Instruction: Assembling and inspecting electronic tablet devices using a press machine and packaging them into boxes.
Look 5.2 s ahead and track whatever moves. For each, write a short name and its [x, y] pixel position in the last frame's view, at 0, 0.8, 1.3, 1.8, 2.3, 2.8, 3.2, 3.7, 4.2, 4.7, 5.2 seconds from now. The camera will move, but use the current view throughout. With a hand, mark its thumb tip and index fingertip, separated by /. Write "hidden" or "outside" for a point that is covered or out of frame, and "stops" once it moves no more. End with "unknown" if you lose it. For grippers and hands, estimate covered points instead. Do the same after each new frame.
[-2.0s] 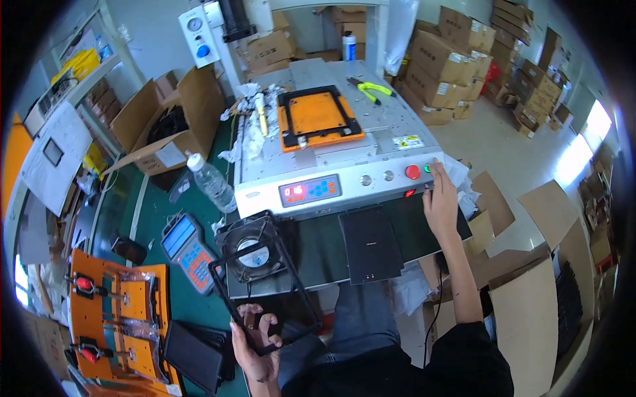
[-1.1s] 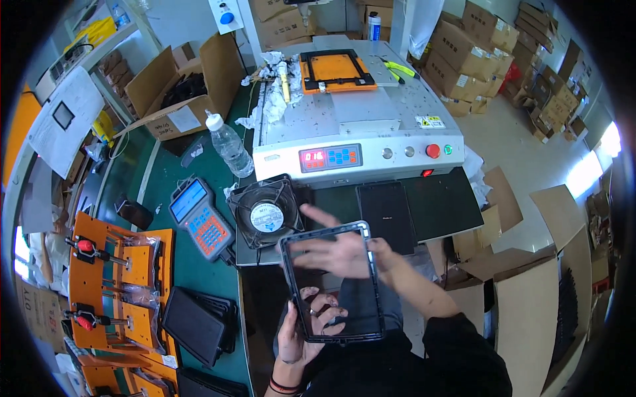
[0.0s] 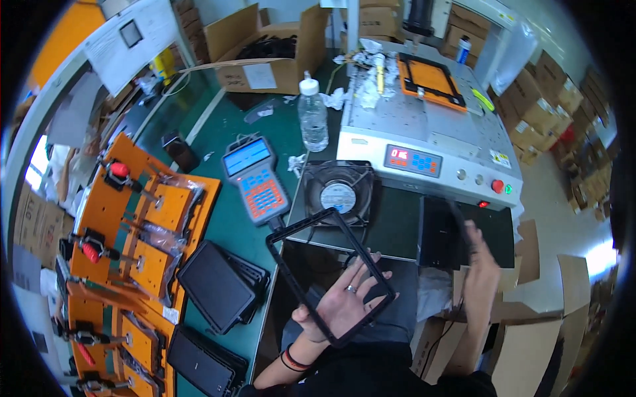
black plastic tablet frame: [331, 277] [343, 284] [343, 288] [379, 302] [375, 281] [370, 287] [384, 305] [214, 290] [203, 313] [169, 352] [152, 352]
black flat panel: [460, 228] [349, 279] [348, 280] [380, 302] [373, 281] [367, 287] [380, 307] [211, 292] [200, 316] [166, 354] [151, 353]
red-handled toggle clamp: [84, 342] [84, 342] [84, 342] [84, 342] [84, 342] [84, 342] [84, 342] [84, 342] [85, 341] [63, 333] [69, 320]
left hand: [298, 310]/[370, 256] [315, 312]/[359, 273] [316, 305]/[360, 276] [337, 295]/[365, 289] [338, 299]/[335, 284] [336, 301]/[328, 281] [345, 318]/[354, 306] [207, 331]/[187, 310] [98, 342]/[78, 349] [42, 320]/[52, 321] [46, 305]/[54, 299]
right hand: [478, 251]/[474, 230] [368, 320]/[359, 311] [365, 324]/[356, 304] [410, 303]/[398, 295] [391, 292]/[389, 278] [382, 292]/[383, 283] [344, 299]/[341, 280] [273, 318]/[280, 325] [236, 316]/[255, 329] [186, 349]/[206, 360] [155, 352]/[170, 361]

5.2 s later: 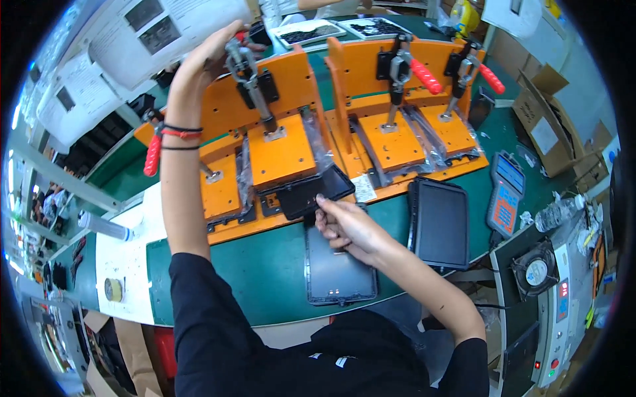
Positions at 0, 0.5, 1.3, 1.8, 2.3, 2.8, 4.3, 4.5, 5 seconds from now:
black plastic tablet frame: [314, 193] [293, 190] [293, 190] [291, 191] [291, 190] [304, 190] [297, 190] [294, 191] [339, 211]
black flat panel: [314, 193] [293, 190] [293, 190] [291, 191] [291, 190] [304, 190] [297, 190] [294, 191] [339, 211]
left hand: [242, 24]/[250, 36] [247, 24]/[256, 41] [240, 24]/[256, 41] [244, 163]/[235, 171] [245, 157]/[247, 165] [245, 154]/[249, 164] [233, 131]/[253, 135] [235, 130]/[256, 131] [230, 143]/[251, 143]
right hand: [320, 197]/[322, 220] [300, 192]/[288, 207] [287, 181]/[287, 198] [284, 183]/[283, 198] [289, 188]/[294, 199] [309, 190]/[310, 200] [297, 187]/[298, 197] [296, 183]/[296, 193] [336, 221]/[330, 237]

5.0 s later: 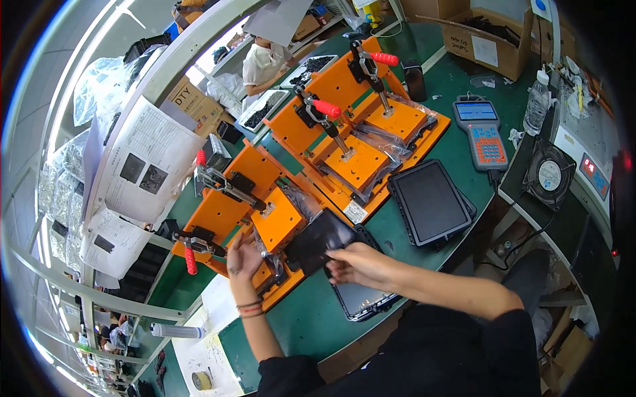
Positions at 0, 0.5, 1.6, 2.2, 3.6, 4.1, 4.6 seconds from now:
black plastic tablet frame: [322, 243] [393, 248] [367, 264] [351, 274] [381, 254] stops
black flat panel: [322, 243] [393, 248] [367, 264] [351, 274] [381, 254] stops
left hand: [240, 234]/[256, 227] [152, 168]/[166, 158] [312, 251]/[314, 229] [287, 227]/[322, 230] [569, 238]/[576, 218] [564, 235]/[572, 216] [566, 236]/[570, 217]
right hand: [332, 251]/[335, 265] [431, 284]/[422, 300] [409, 311]/[412, 304] [377, 315]/[358, 307] unknown

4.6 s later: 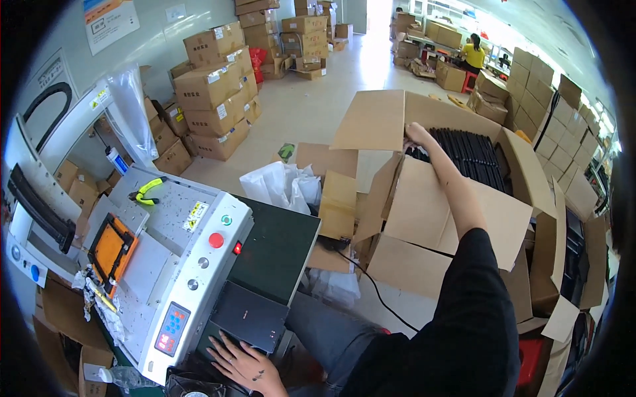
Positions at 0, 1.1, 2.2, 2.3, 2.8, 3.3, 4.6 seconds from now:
black plastic tablet frame: [111, 250] [111, 250] [111, 250] [111, 250] [111, 250] [123, 259] outside
black plastic tablet frame: hidden [397, 112] [226, 376] [233, 359] [260, 264] [281, 272] [112, 280]
left hand: [238, 346]/[218, 338] [236, 346]/[215, 341] outside/[216, 391] outside/[216, 384] [98, 277]/[79, 292] [134, 234]/[84, 243] outside
right hand: [398, 128]/[399, 136] [394, 112]/[397, 105] [282, 352]/[269, 350] [293, 364]/[272, 367] [301, 309]/[286, 307] [316, 307]/[304, 309] [149, 333]/[126, 315]

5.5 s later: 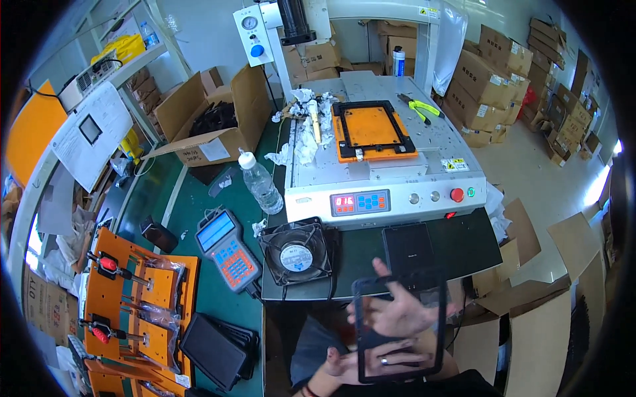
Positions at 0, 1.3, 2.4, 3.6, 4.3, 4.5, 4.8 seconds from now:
black plastic tablet frame: [399, 326] [335, 300] [349, 302] [383, 321] [307, 279] [296, 284] [231, 310]
black flat panel: [409, 252] [429, 258] [351, 302] [384, 321] [307, 279] [296, 284] [231, 310]
left hand: [354, 339]/[398, 342] [306, 312]/[365, 287] [316, 310]/[359, 294] [358, 330]/[352, 308] [277, 299]/[273, 282] [273, 305]/[264, 288] [221, 340]/[204, 329]
right hand: [446, 296]/[370, 269] [440, 292]/[437, 273] [371, 361]/[371, 322] [397, 334]/[400, 299] [471, 217]/[481, 196] [392, 302]/[386, 289] [282, 342]/[284, 352]

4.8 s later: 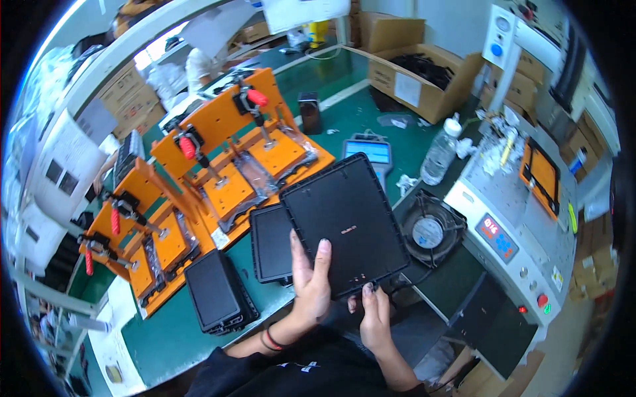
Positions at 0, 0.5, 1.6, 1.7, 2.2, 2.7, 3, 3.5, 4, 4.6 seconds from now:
black plastic tablet frame: [345, 225] [334, 160] [298, 169] [298, 170] [300, 165] [292, 165] stops
black flat panel: [345, 225] [334, 160] [298, 169] [298, 170] [300, 165] [292, 165] stops
red-handled toggle clamp: [253, 100] [253, 100] [256, 71] [257, 71] [244, 69] [241, 74] stops
left hand: [323, 244]/[309, 220] [273, 124]/[257, 81] [239, 53]/[233, 45] [239, 53]/[236, 44] [232, 55]/[219, 53] [257, 170]/[262, 160] [257, 165]/[258, 160] [256, 165]/[257, 158] [240, 150]/[241, 147] [240, 142]/[247, 143]
right hand: [361, 286]/[350, 294] [355, 198]/[348, 222] [302, 161]/[306, 181] [300, 163]/[303, 183] [290, 167]/[301, 170] [291, 155]/[288, 165] [290, 159]/[289, 165] [293, 154]/[288, 158] [297, 158]/[299, 163] [296, 159]/[296, 166]

